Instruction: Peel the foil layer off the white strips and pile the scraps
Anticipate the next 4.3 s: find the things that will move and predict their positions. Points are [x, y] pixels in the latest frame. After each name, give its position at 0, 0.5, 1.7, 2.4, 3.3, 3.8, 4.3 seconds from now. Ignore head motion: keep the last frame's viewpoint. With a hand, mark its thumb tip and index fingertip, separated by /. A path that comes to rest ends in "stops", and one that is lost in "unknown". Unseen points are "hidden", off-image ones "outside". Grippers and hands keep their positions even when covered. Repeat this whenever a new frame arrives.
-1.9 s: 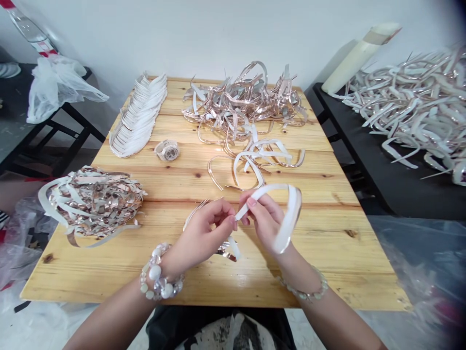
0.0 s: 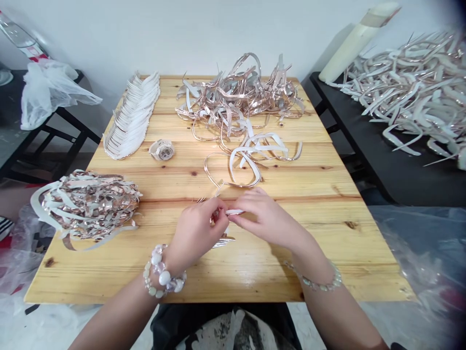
white strip with rose-gold foil: [234, 211] [220, 214] [197, 221] [197, 221] hidden hidden hidden
white strip with rose-gold foil: [232, 163] [232, 163] [232, 163] [232, 163] [233, 177] [247, 174] [247, 182]
peeled foil scrap: hidden [194, 208] [39, 210] hidden hidden hidden hidden
left hand: [222, 213]/[227, 213] [196, 191]/[193, 180] [51, 193]/[45, 172] [87, 226]/[24, 208] [245, 200]/[233, 177] [276, 193]/[260, 174] unknown
right hand: [231, 215]/[230, 218] [226, 230]/[231, 240] [241, 187]/[233, 184] [238, 183]/[231, 184] [269, 182]/[248, 179] [283, 164]/[265, 170] [282, 171]/[264, 168]

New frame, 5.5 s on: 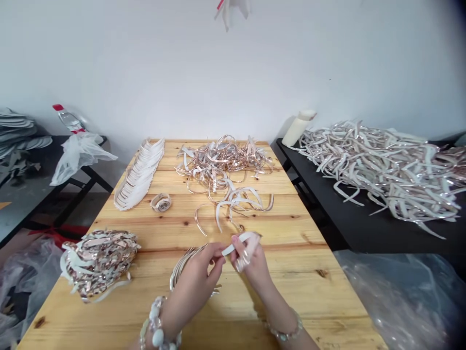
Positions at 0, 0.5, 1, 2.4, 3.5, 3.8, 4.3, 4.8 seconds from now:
white strip with rose-gold foil: [244, 239] [224, 238] [235, 209] [223, 212] [232, 233] [237, 227] [240, 219] [234, 220]
left hand: [221, 261]/[228, 256] [213, 278]/[218, 281] [212, 271]/[217, 283] [202, 220]/[201, 250] [217, 248]/[220, 268] [227, 256]/[229, 275] [243, 278]/[249, 295] [236, 299]/[229, 314]
right hand: [231, 237]/[232, 250] [219, 252]/[220, 261] [219, 240]/[224, 262] [206, 231]/[209, 254] [226, 229]/[225, 265] [230, 218]/[234, 248] [232, 202]/[243, 226] [231, 197]/[224, 225]

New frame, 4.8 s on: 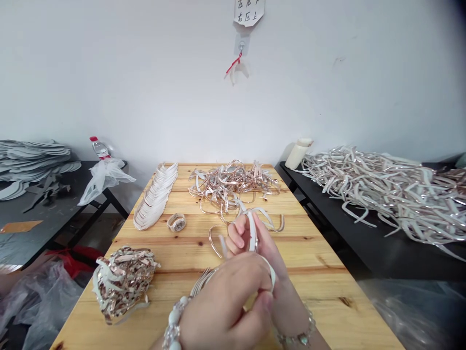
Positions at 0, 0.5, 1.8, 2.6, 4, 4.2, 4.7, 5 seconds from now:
white strip with rose-gold foil: [253, 236] [249, 236] [273, 234] [265, 233] [253, 236] [254, 238] [257, 238] [271, 218]
left hand: [268, 295]/[264, 307] [257, 287]/[263, 300] [263, 261]/[255, 265] [259, 266]/[257, 282] [254, 280]/[260, 297] [255, 287]/[262, 304] [268, 319]/[268, 335] [291, 330]/[310, 338]
right hand: [252, 213]/[247, 237] [249, 224]/[244, 246] [281, 217]/[269, 233] [266, 208]/[261, 231] [250, 209]/[245, 224] [248, 208]/[243, 224] [251, 207]/[246, 223] [271, 197]/[264, 209]

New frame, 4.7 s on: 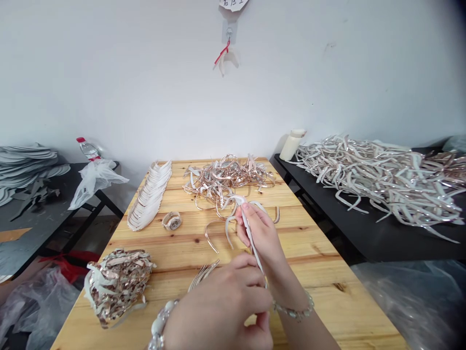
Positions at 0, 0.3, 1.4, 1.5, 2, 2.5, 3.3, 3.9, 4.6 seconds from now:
white strip with rose-gold foil: [249, 233] [263, 212] [276, 205] [276, 204] [269, 213] [279, 207] [274, 239] [250, 198] [234, 238]
left hand: [262, 313]/[261, 330] [284, 323]/[302, 329] [224, 232]/[233, 260] [230, 236]/[232, 263] [226, 246]/[225, 269] [232, 237]/[230, 265] [226, 230]/[224, 252] [223, 234]/[220, 260] [227, 240]/[222, 267]
right hand: [243, 202]/[239, 218] [263, 190]/[257, 203] [232, 218]/[235, 242] [231, 219]/[235, 241] [225, 229]/[232, 250] [235, 222]/[236, 244] [231, 226]/[234, 247] [233, 217]/[240, 248] [233, 232]/[238, 256]

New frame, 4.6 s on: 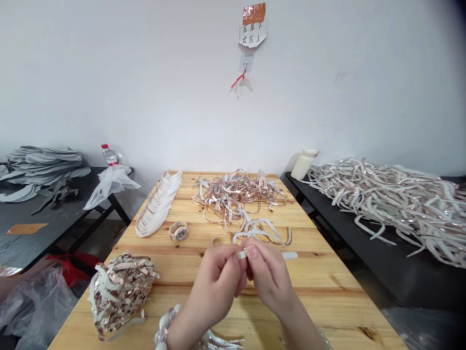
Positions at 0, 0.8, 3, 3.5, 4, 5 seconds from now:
white strip with rose-gold foil: [246, 254] [254, 245] [207, 318] [207, 318] [207, 318] hidden
white strip with rose-gold foil: hidden hidden [234, 246] [234, 246] [235, 253] [291, 225]
left hand: [240, 253]/[234, 283] [233, 248]/[241, 238] [99, 271]/[109, 268] unknown
right hand: [246, 246]/[251, 273] [262, 222]/[265, 247] [243, 298]/[239, 298] [244, 299]/[240, 303] [245, 274]/[242, 276] [242, 242]/[241, 254]

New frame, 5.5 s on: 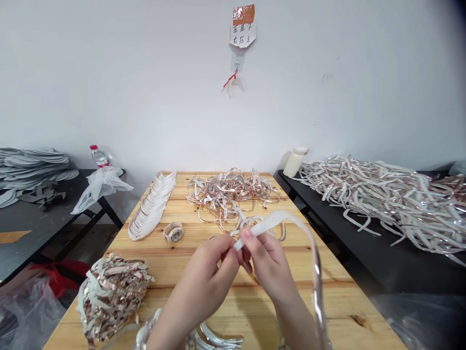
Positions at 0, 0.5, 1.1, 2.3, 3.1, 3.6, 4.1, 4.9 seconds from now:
white strip with rose-gold foil: [291, 218] [290, 229] [293, 217] [296, 244] [256, 211] [239, 245] [256, 242] [242, 238]
right hand: [241, 228]/[244, 260] [242, 232]/[245, 256] [246, 224]/[251, 258] [243, 229]/[241, 254] [232, 227]/[240, 267] [237, 237]/[242, 261] [257, 213]/[262, 241] [246, 217]/[238, 232]

